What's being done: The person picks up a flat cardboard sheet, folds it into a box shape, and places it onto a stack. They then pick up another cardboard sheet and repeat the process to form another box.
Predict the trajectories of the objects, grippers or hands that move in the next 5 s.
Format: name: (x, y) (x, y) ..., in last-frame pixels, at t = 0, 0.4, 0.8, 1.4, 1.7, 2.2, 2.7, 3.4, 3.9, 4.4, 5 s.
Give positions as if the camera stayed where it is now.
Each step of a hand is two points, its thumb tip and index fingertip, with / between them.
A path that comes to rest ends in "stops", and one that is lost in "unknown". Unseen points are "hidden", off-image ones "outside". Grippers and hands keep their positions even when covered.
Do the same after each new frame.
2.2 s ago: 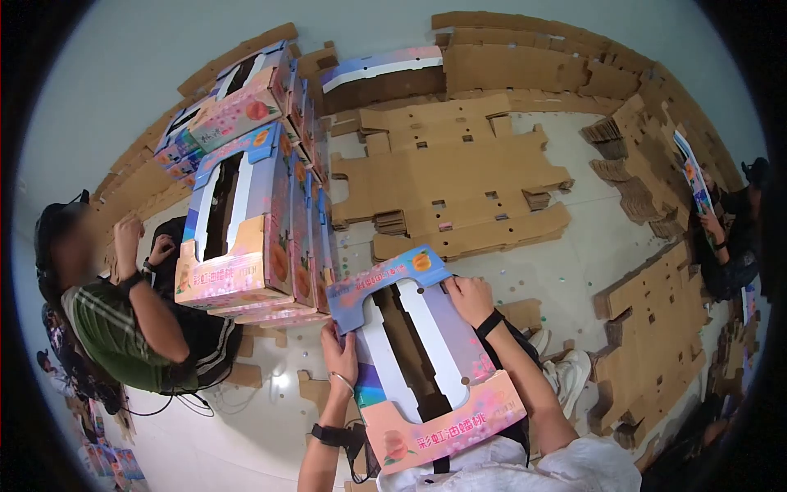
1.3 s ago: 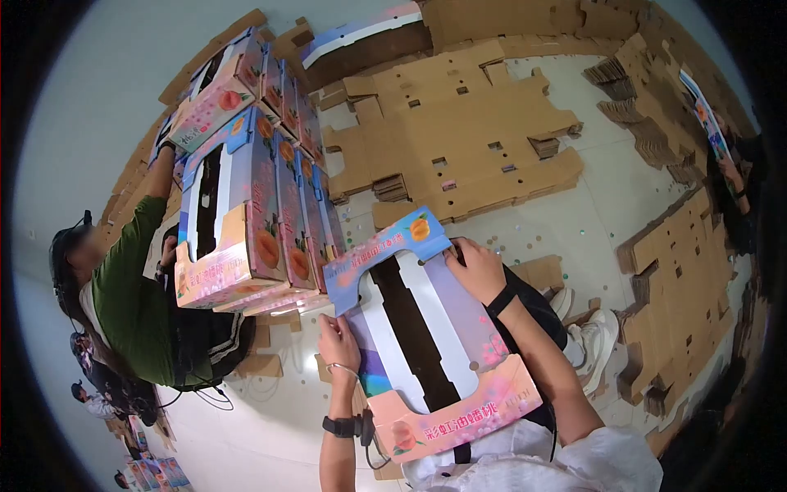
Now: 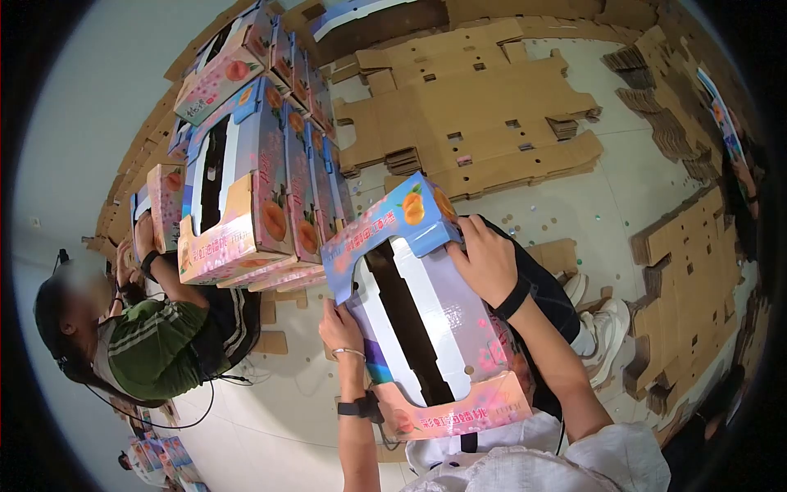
peach-print cardboard box: (416, 314) (416, 315) (429, 314) (429, 315) (429, 321) (426, 317) (432, 315) (419, 309) (419, 328) (425, 319) (427, 317)
left hand: (340, 302)/(338, 307) (338, 304)/(337, 309) (356, 288)/(351, 288) (341, 286)/(337, 290) (349, 278)/(342, 285) (393, 363)/(393, 336) (432, 383)/(436, 357) (384, 375)/(380, 370) (371, 396)/(374, 400) (385, 382)/(389, 407) (433, 367)/(394, 323)
right hand: (452, 245)/(463, 226) (453, 247)/(462, 228) (479, 242)/(486, 224) (478, 236)/(485, 229) (478, 237)/(487, 230) (517, 337)/(509, 337) (510, 354)/(514, 353) (495, 361)/(498, 361) (510, 329)/(510, 360) (519, 313)/(517, 350) (478, 354)/(467, 343)

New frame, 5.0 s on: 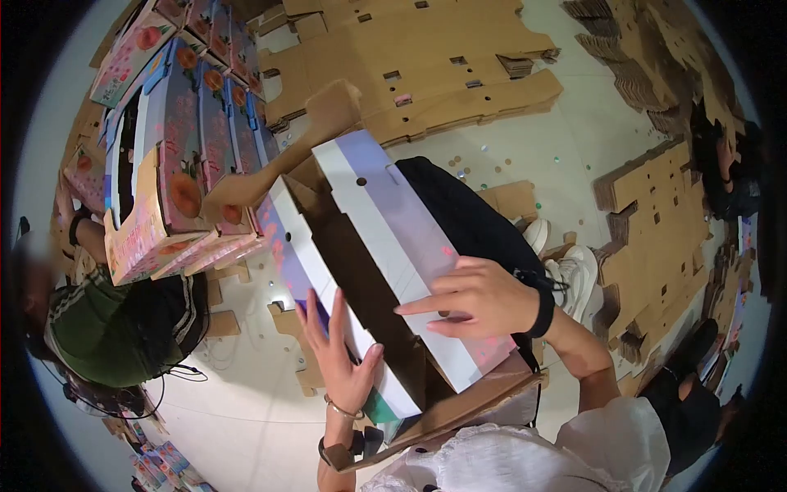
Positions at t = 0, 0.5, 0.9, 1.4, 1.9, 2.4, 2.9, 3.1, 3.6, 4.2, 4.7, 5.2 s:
peach-print cardboard box: (369, 285) (377, 279) (391, 266) (385, 215) (438, 52) (414, 35) (437, 10) (402, 30) (407, 44) (397, 47) stops
left hand: (384, 342)/(332, 296) (367, 339)/(333, 291) (311, 361)/(279, 289) (243, 396)/(205, 313) unknown
right hand: (435, 325)/(420, 313) (473, 304)/(480, 277) (560, 235)/(562, 181) (585, 235)/(576, 215) (581, 135)/(571, 131) (459, 96)/(457, 90) (458, 32)/(449, 25) (401, 99)/(409, 98) (396, 111)/(400, 118) (401, 151)/(410, 163) (389, 302)/(388, 291) (379, 292)/(377, 284)

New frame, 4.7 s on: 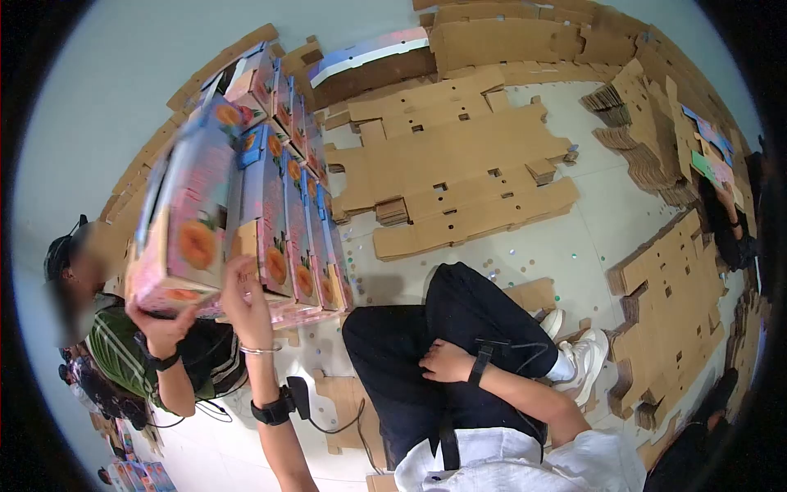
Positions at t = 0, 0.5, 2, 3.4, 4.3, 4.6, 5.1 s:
peach-print cardboard box: (191, 209) (202, 208) (413, 368) (425, 361) (406, 357) (396, 364) (398, 365)
left hand: (252, 282)/(253, 269) (155, 238)/(152, 224) (365, 352)/(342, 326) (349, 322)/(345, 316) (377, 400)/(374, 403) (370, 413)/(366, 415) (357, 431)/(366, 439)
right hand: (427, 375)/(426, 366) (420, 365)/(418, 360) (452, 295)/(458, 252) (466, 283)/(466, 267) (492, 397)/(495, 391) (486, 407)/(493, 402) (498, 382)/(506, 382)

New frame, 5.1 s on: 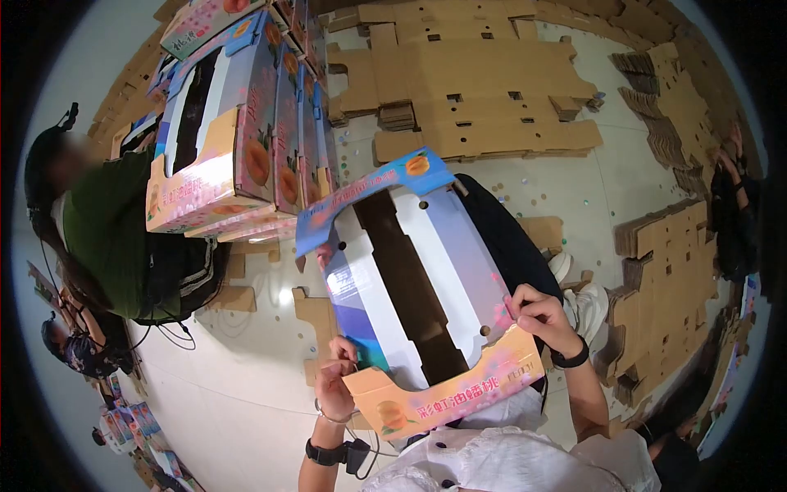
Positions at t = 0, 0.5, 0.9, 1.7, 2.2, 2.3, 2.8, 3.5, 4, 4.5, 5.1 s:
peach-print cardboard box: (412, 289) (436, 281) (449, 267) (489, 96) (471, 63) (467, 60) (475, 62) (519, 54) (505, 69) (478, 62) (478, 62)
left hand: (340, 371)/(349, 380) (417, 354)/(419, 316) (392, 356)/(372, 339) (161, 44)/outside (403, 339)/(413, 326) (403, 340)/(410, 330) (396, 332)/(404, 324) (476, 149)/(479, 124) (405, 179)/(398, 165) (364, 259)/(357, 236) (215, 149)/(207, 164)
right hand: (514, 325)/(520, 325) (486, 272)/(490, 211) (566, 239)/(553, 217) (639, 182)/(634, 175) (481, 140)/(487, 139) (477, 137)/(485, 135) (469, 141)/(469, 146) (532, 115)/(541, 105) (547, 147)/(563, 130) (391, 233)/(368, 241) (367, 266)/(361, 270)

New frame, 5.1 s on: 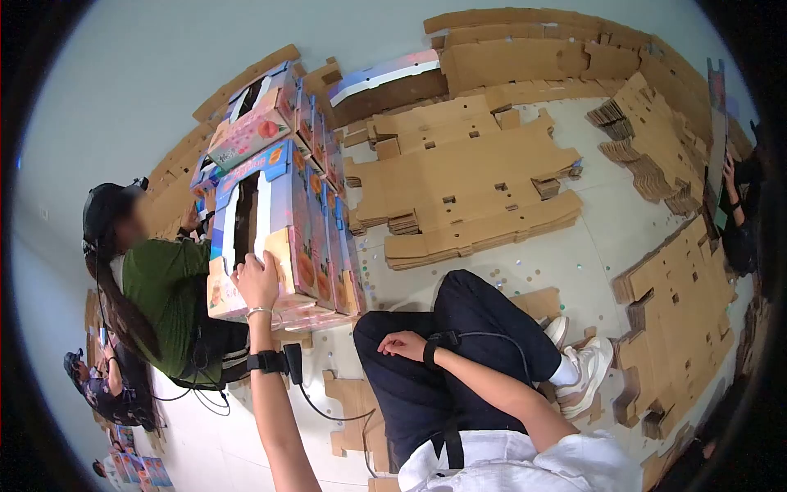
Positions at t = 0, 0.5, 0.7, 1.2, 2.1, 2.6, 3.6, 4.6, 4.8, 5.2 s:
peach-print cardboard box: (261, 234) (390, 310) (430, 351) (426, 360) (423, 358) (420, 354) (421, 352) (420, 356) (420, 357) (435, 361)
left hand: (266, 253)/(259, 262) (424, 402)/(403, 379) (486, 426)/(463, 400) (384, 372)/(384, 343) (356, 337)/(342, 321) (353, 332)/(344, 321) (346, 318)/(342, 321) (376, 384)/(373, 385) (378, 409)/(377, 412) (370, 415)/(373, 424)
right hand: (385, 346)/(381, 349) (442, 294)/(464, 241) (467, 320)/(473, 272) (450, 300)/(459, 264) (449, 288)/(453, 267) (449, 278)/(460, 288) (447, 283)/(463, 283) (470, 341)/(461, 318) (489, 356)/(482, 349) (488, 369)/(504, 370)

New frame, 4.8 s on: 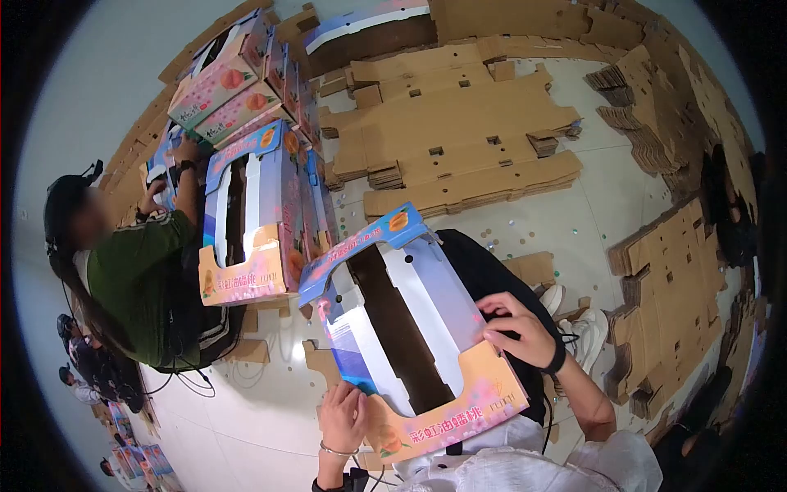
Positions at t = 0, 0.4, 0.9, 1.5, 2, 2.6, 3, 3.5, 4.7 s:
peach-print cardboard box: (406, 332) (415, 335) (430, 321) (426, 330) (423, 305) (460, 228) (447, 73) (452, 122) (453, 118)
left hand: (363, 397)/(362, 400) (354, 408)/(357, 415) (352, 387)/(366, 408) (380, 377)/(390, 342) (337, 375)/(328, 364) (286, 337)/(261, 289) (225, 240)/(210, 220) (395, 357)/(389, 335) (241, 244)/(245, 260)
right hand: (488, 340)/(480, 332) (487, 356)/(505, 356) (500, 358)/(508, 365) (451, 356)/(452, 348) (558, 264)/(562, 254) (630, 273)/(631, 258) (516, 156)/(516, 155) (449, 192)/(446, 198) (452, 326)/(445, 307)

